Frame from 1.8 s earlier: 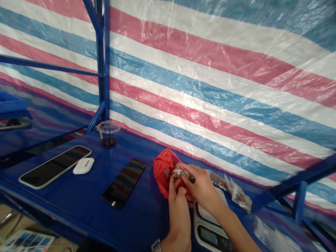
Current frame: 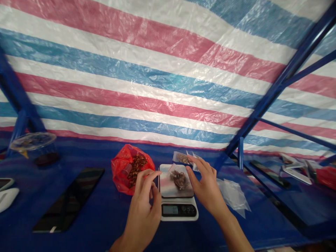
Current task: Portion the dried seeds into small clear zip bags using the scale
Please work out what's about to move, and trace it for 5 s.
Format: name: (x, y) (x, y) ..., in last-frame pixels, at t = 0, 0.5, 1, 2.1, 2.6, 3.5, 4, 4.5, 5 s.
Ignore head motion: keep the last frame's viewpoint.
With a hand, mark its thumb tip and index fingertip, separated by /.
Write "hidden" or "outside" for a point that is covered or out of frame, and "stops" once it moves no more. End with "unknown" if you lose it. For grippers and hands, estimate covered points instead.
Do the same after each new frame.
small clear zip bag: (178, 178) (178, 178) (178, 178) (166, 181) (167, 182) (165, 182) (166, 183) (166, 182) (168, 185)
left hand: (154, 185)/(161, 173) (140, 175)/(147, 166) (141, 178)/(149, 173) (161, 173)/(165, 172) (166, 171)/(167, 174) (161, 170)/(163, 174) (162, 170)/(164, 173) (163, 171)/(165, 175) (166, 174)/(167, 178)
right hand: (187, 168)/(186, 158) (203, 168)/(198, 164) (199, 170)/(194, 167) (174, 170)/(172, 176) (174, 173)/(171, 175) (173, 173)/(169, 176) (174, 172)/(171, 177) (176, 171)/(171, 178) (175, 174)/(173, 181)

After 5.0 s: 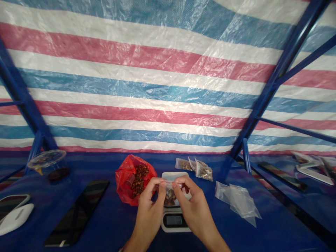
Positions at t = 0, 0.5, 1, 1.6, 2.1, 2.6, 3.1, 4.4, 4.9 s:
small clear zip bag: (170, 194) (173, 200) (201, 163) (175, 159) stops
small clear zip bag: hidden hidden hidden hidden (240, 196) (219, 203) (144, 200) (116, 177) (114, 175)
left hand: (165, 182)/(167, 186) (174, 190)/(175, 196) (164, 180)/(169, 179) (163, 185)/(165, 186) (173, 201)/(178, 201) (190, 214)/(189, 197) (151, 187)/(153, 185) (119, 176)/(117, 177) (120, 175)/(119, 174)
right hand: (174, 182)/(173, 189) (174, 184)/(172, 190) (203, 157)/(202, 160) (236, 179)/(230, 175) (241, 180)/(237, 181) (220, 179)/(217, 184) (161, 190)/(156, 192) (140, 180)/(133, 172) (144, 174)/(137, 168)

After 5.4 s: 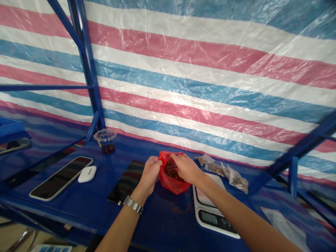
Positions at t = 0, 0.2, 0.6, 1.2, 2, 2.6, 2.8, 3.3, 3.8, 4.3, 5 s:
red plastic bag of dried seeds: (173, 173) (174, 172) (178, 175) (186, 176) (186, 176) (182, 173) (186, 174) (194, 173) (202, 179) stops
small clear zip bag: (155, 162) (155, 161) (160, 160) (171, 166) (166, 174) (160, 173) (158, 171) (160, 172) (164, 169) (170, 172) (164, 180)
small clear plastic scoop cup: hidden (174, 166) (179, 164) (187, 160) (179, 171) (179, 173) (179, 173) (180, 175) (186, 167) (184, 168) (184, 178)
left hand: (163, 163)/(160, 161) (163, 161)/(159, 160) (167, 159)/(163, 159) (176, 165)/(175, 164) (166, 173)/(166, 173) (165, 178)/(161, 171) (165, 175)/(161, 170) (171, 172)/(166, 170) (171, 167)/(167, 166) (176, 169)/(174, 166) (168, 181)/(166, 179)
right hand: (180, 168)/(170, 160) (178, 169)/(170, 161) (178, 167)/(179, 157) (183, 166)/(179, 151) (184, 174)/(172, 171) (187, 176)/(176, 172) (188, 177)/(177, 172) (185, 179)/(174, 174) (185, 174)/(180, 167) (185, 169)/(170, 166) (191, 181)/(182, 181)

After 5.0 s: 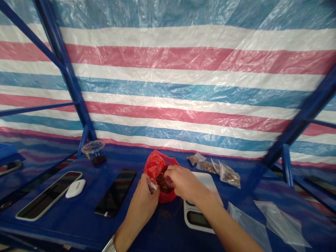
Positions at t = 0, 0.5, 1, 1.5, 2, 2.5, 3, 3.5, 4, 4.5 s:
red plastic bag of dried seeds: (161, 175) (167, 174) (169, 175) (169, 175) (169, 175) (169, 175) (169, 175) (167, 174) stops
small clear zip bag: (152, 185) (154, 178) (151, 175) (162, 174) (162, 174) (159, 177) (147, 170) (152, 173) (150, 170) (150, 168)
small clear plastic scoop cup: (168, 181) (170, 182) (168, 175) (169, 167) hidden hidden (168, 168) (168, 170) stops
left hand: (156, 186)/(154, 184) (159, 179)/(157, 177) (157, 176)/(155, 174) (165, 173)/(169, 170) (169, 173)/(166, 167) (167, 174)/(162, 169) (154, 166)/(151, 168) (159, 170)/(157, 172) (157, 167)/(156, 167) (158, 163)/(157, 163)
right hand: (177, 183)/(168, 185) (177, 185)/(166, 183) (173, 179)/(166, 174) (177, 171)/(168, 169) (171, 175)/(157, 177) (171, 181)/(155, 183) (176, 173)/(163, 169) (174, 168)/(164, 164) (174, 174)/(163, 167) (170, 175)/(159, 169)

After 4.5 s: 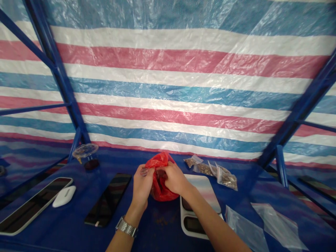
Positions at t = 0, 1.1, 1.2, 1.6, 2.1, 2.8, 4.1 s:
red plastic bag of dried seeds: (163, 176) (157, 172) stops
small clear zip bag: (144, 172) (150, 174) (148, 173) (147, 172) (173, 177) (205, 195) (201, 191)
small clear plastic scoop cup: (162, 174) (159, 161) (163, 167) hidden hidden hidden (166, 173)
left hand: (154, 167)/(152, 167) (157, 170)/(151, 164) (155, 169)/(149, 164) (154, 167)/(144, 159) (181, 178)/(165, 160) (180, 184)/(186, 185) (182, 193)/(189, 196)
right hand: (166, 179)/(155, 173) (170, 167)/(152, 164) (172, 171)/(156, 170) (159, 168)/(154, 166) (179, 167)/(176, 167) (221, 171)/(216, 168) (200, 188)/(198, 178)

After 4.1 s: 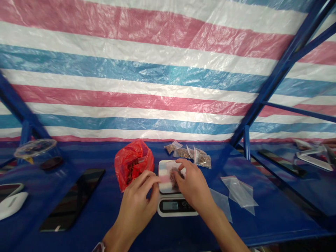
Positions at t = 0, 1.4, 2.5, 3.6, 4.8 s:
small clear zip bag: (175, 176) (152, 172) (164, 175) (165, 162) (178, 156)
left hand: (155, 181)/(162, 182) (149, 165)/(147, 165) (163, 170)/(165, 168) (141, 164)/(138, 152) (126, 163)/(127, 155)
right hand: (176, 172)/(174, 163) (158, 158)/(158, 164) (164, 166)/(164, 167) (170, 155)/(170, 157) (207, 190)/(198, 185)

